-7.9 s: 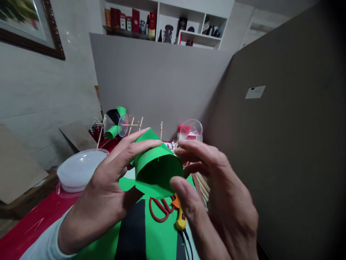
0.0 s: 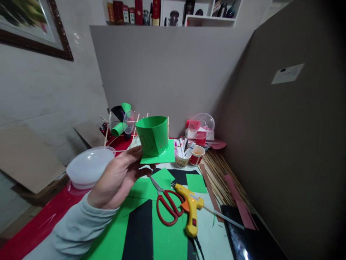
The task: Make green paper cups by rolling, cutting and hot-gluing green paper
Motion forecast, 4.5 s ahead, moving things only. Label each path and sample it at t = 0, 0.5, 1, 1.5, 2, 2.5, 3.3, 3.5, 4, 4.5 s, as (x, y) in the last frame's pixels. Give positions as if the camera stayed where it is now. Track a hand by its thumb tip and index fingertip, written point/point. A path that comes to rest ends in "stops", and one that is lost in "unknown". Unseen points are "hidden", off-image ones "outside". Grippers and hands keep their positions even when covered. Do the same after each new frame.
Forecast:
green paper cup: (153, 137) (147, 169) (144, 188) (157, 197) (158, 206) (162, 204) (166, 198) (163, 198) (158, 202) hidden
left hand: (148, 150)/(153, 145) (144, 178)/(145, 176) (142, 192)/(146, 187) (148, 194)/(144, 201) (149, 198)/(145, 211) (146, 192)/(157, 191) (148, 192)/(155, 184) (148, 203)/(148, 177) (154, 205)/(151, 179) unknown

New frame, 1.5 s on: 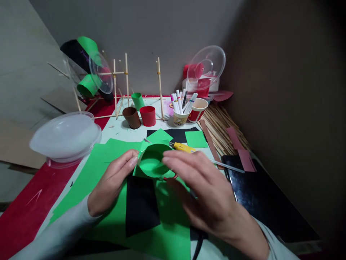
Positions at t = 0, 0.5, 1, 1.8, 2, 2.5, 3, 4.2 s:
green paper cup: (154, 160) (158, 169) (162, 166) (166, 160) (163, 160) (157, 165) hidden (102, 154)
red-handled scissors: (166, 170) (166, 170) (166, 170) (166, 170) (166, 170) (166, 170) (166, 170) (168, 152)
left hand: (143, 158)/(140, 166) (145, 163)/(142, 175) (141, 156)/(154, 154) (142, 156)/(151, 147) (143, 169)/(140, 140) (151, 170)/(145, 141) unknown
right hand: (175, 180)/(161, 165) (161, 183)/(165, 191) (161, 182)/(162, 181) (163, 177)/(164, 180) (165, 176)/(163, 182) (157, 189)/(148, 179) (176, 191)/(167, 189) (166, 151)/(173, 139)

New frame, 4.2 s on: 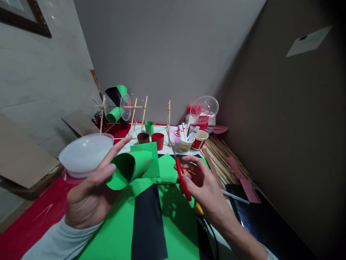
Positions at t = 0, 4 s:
green paper cup: (130, 168) (135, 191)
red-handled scissors: (180, 172) (183, 191)
left hand: (115, 157)/(126, 139) (129, 166)/(142, 173)
right hand: (178, 171)/(182, 162) (170, 199)/(173, 182)

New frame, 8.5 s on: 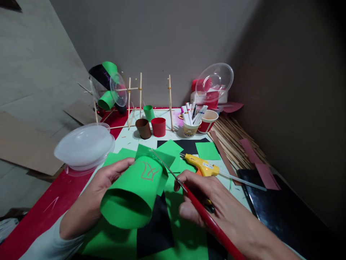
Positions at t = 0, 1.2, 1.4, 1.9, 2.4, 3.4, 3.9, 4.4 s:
green paper cup: hidden (133, 194) (130, 193) (123, 193) (130, 199) (122, 152) (130, 148) (129, 147)
red-handled scissors: (194, 199) (195, 202) (194, 201) (193, 201) (192, 200) (191, 193) (203, 184) (168, 192)
right hand: (172, 203)/(187, 203) (175, 198)/(187, 207) (177, 202)/(189, 210) (181, 199)/(192, 213) (171, 207)/(183, 206) (171, 199)/(187, 200) (186, 180)/(181, 178) (170, 206)/(171, 182)

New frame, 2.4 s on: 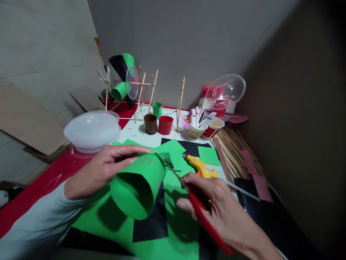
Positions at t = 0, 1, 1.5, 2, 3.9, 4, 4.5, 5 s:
green paper cup: (138, 184) (131, 141) (136, 140) (136, 139) (144, 147) (139, 141) hidden hidden
red-handled scissors: (193, 196) (194, 189) (207, 182) (168, 187) (165, 198) stops
left hand: (146, 160)/(154, 155) (132, 133)/(135, 133) (134, 137)/(138, 138) (135, 136)/(140, 136) (144, 144)/(148, 144) (142, 140)/(144, 140) unknown
right hand: (173, 199)/(183, 200) (174, 191)/(187, 196) (193, 175)/(185, 174) (168, 199)/(171, 178) (179, 186)/(183, 201) (193, 182)/(199, 206) (175, 191)/(171, 201) (188, 189)/(184, 204)

